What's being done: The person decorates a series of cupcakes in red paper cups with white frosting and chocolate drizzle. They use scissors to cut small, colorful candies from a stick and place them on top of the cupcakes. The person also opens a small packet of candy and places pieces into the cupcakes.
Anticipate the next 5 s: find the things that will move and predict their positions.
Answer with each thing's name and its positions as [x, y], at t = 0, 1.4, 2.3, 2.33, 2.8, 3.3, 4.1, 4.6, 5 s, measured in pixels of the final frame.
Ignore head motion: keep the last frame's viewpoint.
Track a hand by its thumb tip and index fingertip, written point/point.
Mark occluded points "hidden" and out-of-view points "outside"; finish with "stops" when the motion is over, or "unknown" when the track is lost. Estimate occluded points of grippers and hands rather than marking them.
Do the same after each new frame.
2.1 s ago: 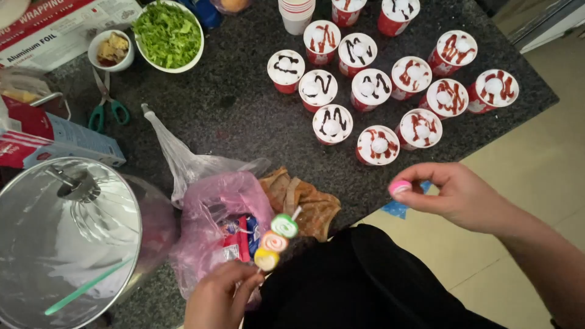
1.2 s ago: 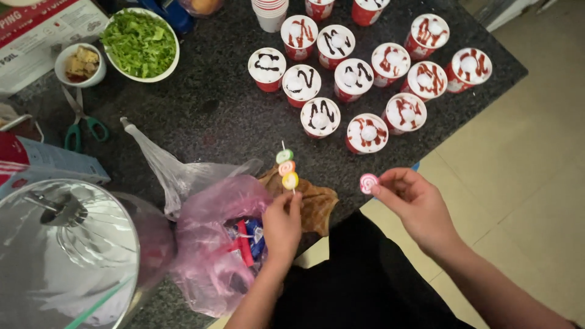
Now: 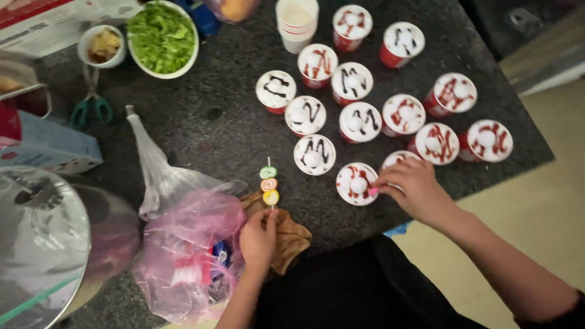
candy skewer with orange and yellow swirl candies: [270, 186] [268, 186] [268, 187] [268, 187] [268, 187] [268, 186] [267, 187] [290, 193] [296, 204]
pink swirl candy: [374, 191] [353, 167] [317, 148] stops
green swirl candy: [268, 173] [269, 173] [269, 174] [269, 174] [269, 173] [269, 173] [268, 174] [295, 176] [305, 187]
left hand: [275, 212]/[273, 214] [276, 213]/[274, 213] [275, 213]/[274, 213] [275, 213]/[274, 214] [275, 213]/[273, 214] [275, 213]/[274, 216] [274, 213]/[274, 214] [293, 224]/[291, 227] [295, 232]/[293, 235]
right hand: [377, 192]/[377, 186] [352, 171]/[361, 166] [321, 145]/[325, 144] [321, 145]/[325, 144] [322, 146]/[326, 145] [323, 146]/[325, 147] [320, 151]/[321, 150] [295, 184]/[291, 171] [302, 195]/[306, 200]

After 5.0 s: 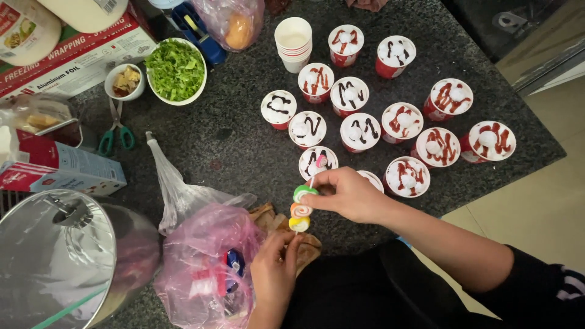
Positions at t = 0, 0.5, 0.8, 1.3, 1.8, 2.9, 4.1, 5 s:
candy skewer with orange and yellow swirl candies: [301, 212] [310, 212] [317, 209] [302, 210] [267, 217] [279, 212] stops
green swirl candy: [305, 194] [318, 185] [322, 179] [352, 134] [240, 204] [204, 271] [189, 277] [236, 205]
teal-handled scissors: [117, 127] [117, 127] [117, 127] [117, 127] [117, 127] [117, 127] [122, 137] [289, 238]
left hand: [299, 237]/[298, 240] [303, 239]/[301, 245] [301, 238]/[301, 240] [283, 247]/[286, 244] [227, 230]/[223, 213] [200, 273]/[201, 268] [181, 287]/[186, 280] [226, 210]/[241, 205]
right hand: [302, 201]/[307, 205] [315, 191]/[312, 184] [322, 184]/[322, 183] [348, 145]/[354, 130] [240, 211]/[238, 206] [238, 208]/[239, 182] [115, 145]/[119, 139] [297, 263]/[290, 238]

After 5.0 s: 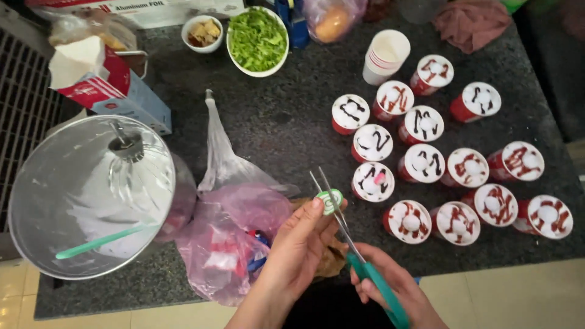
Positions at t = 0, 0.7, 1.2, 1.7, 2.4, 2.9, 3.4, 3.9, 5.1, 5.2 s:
green swirl candy: [329, 201] [330, 207] [320, 207] [283, 195] [263, 221] [242, 256] [289, 248] [378, 243] [433, 226] [436, 226]
green swirl candy half: hidden hidden hidden hidden [288, 165] [287, 163] [340, 179] [446, 217] [465, 236] [464, 235]
teal-handled scissors: [354, 249] [356, 260] [350, 266] [386, 272] hidden hidden [484, 240] stops
left hand: [319, 202]/[332, 202] [323, 211]/[329, 210] [309, 207]/[319, 207] [280, 195]/[285, 191] [261, 226]/[264, 223] [240, 266]/[236, 259] [288, 256]/[284, 244] [377, 250]/[373, 240] [433, 229]/[429, 227] [437, 229]/[432, 227]
right hand: [364, 278]/[350, 248] [358, 290]/[354, 260] [353, 294]/[347, 265] [393, 299]/[390, 266] [317, 192]/[321, 202] [293, 166]/[296, 167] [342, 187]/[342, 180] [443, 220]/[442, 218] [458, 238]/[459, 234] [458, 235]/[461, 233]

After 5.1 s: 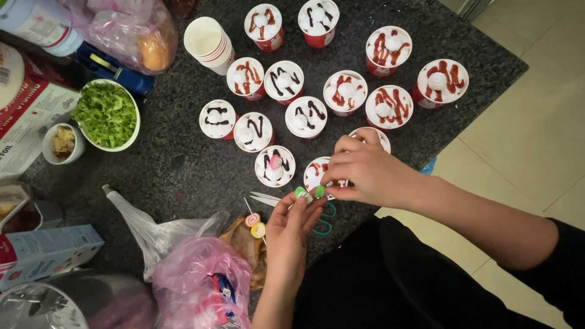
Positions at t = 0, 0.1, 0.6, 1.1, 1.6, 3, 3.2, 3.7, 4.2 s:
green swirl candy: [303, 194] [305, 192] [301, 189] [300, 190] [300, 192] [360, 200] [361, 205] [376, 139] [372, 145]
green swirl candy half: [320, 191] [321, 190] [326, 166] [324, 168] stops
left hand: [301, 198]/[303, 195] [304, 196]/[305, 194] [303, 193]/[301, 188] [302, 194]/[301, 191] [301, 196]/[300, 192] [356, 210]/[349, 202] [362, 213]/[350, 203] [345, 205]/[340, 195] [339, 207]/[336, 198]
right hand: [326, 191]/[327, 186] [326, 187]/[328, 183] [330, 160]/[337, 160] [325, 167]/[333, 164] [327, 170]/[333, 167] [365, 205]/[359, 193] [368, 203]/[369, 200] [381, 144]/[382, 139] [376, 149]/[377, 140]

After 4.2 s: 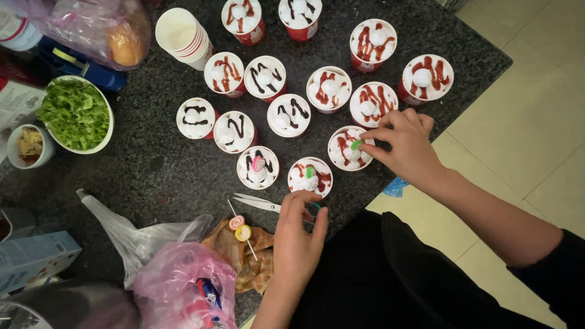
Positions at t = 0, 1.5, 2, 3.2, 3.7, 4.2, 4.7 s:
pink swirl candy: [259, 163] [253, 162] [244, 161] [239, 179] [245, 175] [241, 175] [235, 180]
teal-handled scissors: [276, 207] [277, 212] [285, 231] [268, 210] [270, 206] [272, 210] [272, 211]
left hand: [322, 211]/[319, 202] [256, 165]/[245, 168] [242, 165]/[241, 168] [240, 177]/[238, 182] [245, 173]/[242, 179] [238, 177]/[233, 174] [206, 181]/[197, 174]
right hand: [361, 149]/[362, 139] [299, 221]/[295, 215] [318, 237]/[298, 223] [277, 220]/[271, 209] [271, 215]/[271, 209] [274, 226]/[276, 202] [281, 234]/[278, 197]

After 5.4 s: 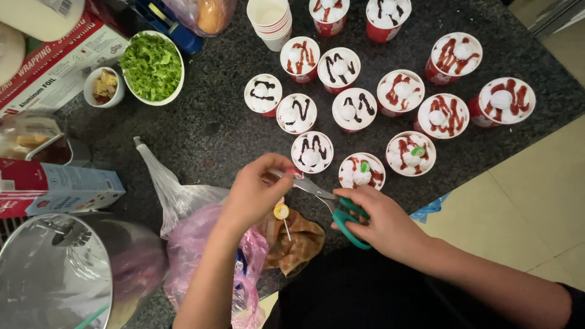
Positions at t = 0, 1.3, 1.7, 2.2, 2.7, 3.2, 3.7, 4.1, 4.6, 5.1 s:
pink swirl candy: [295, 173] [282, 186] [273, 175] [306, 142] [313, 143] [311, 145] stops
pink swirl candy half: hidden hidden hidden hidden hidden hidden hidden [311, 178] [320, 189] [356, 115]
teal-handled scissors: [331, 202] [330, 216] [331, 222] [317, 199] stops
left hand: [294, 178]/[294, 168] [276, 185]/[280, 184] [266, 178]/[270, 175] [306, 146]/[303, 142] [312, 148]/[309, 146] [312, 149]/[309, 151] [283, 140]/[290, 140] [286, 168]/[299, 161] [304, 181]/[305, 173] [294, 189]/[293, 177]
right hand: [344, 224]/[333, 189] [343, 239]/[336, 209] [345, 241]/[340, 217] [334, 225]/[329, 208] [332, 228]/[330, 214] [332, 228]/[330, 214] [328, 228]/[319, 218] [322, 193]/[325, 183] [329, 189]/[333, 187] [359, 122]/[357, 112]

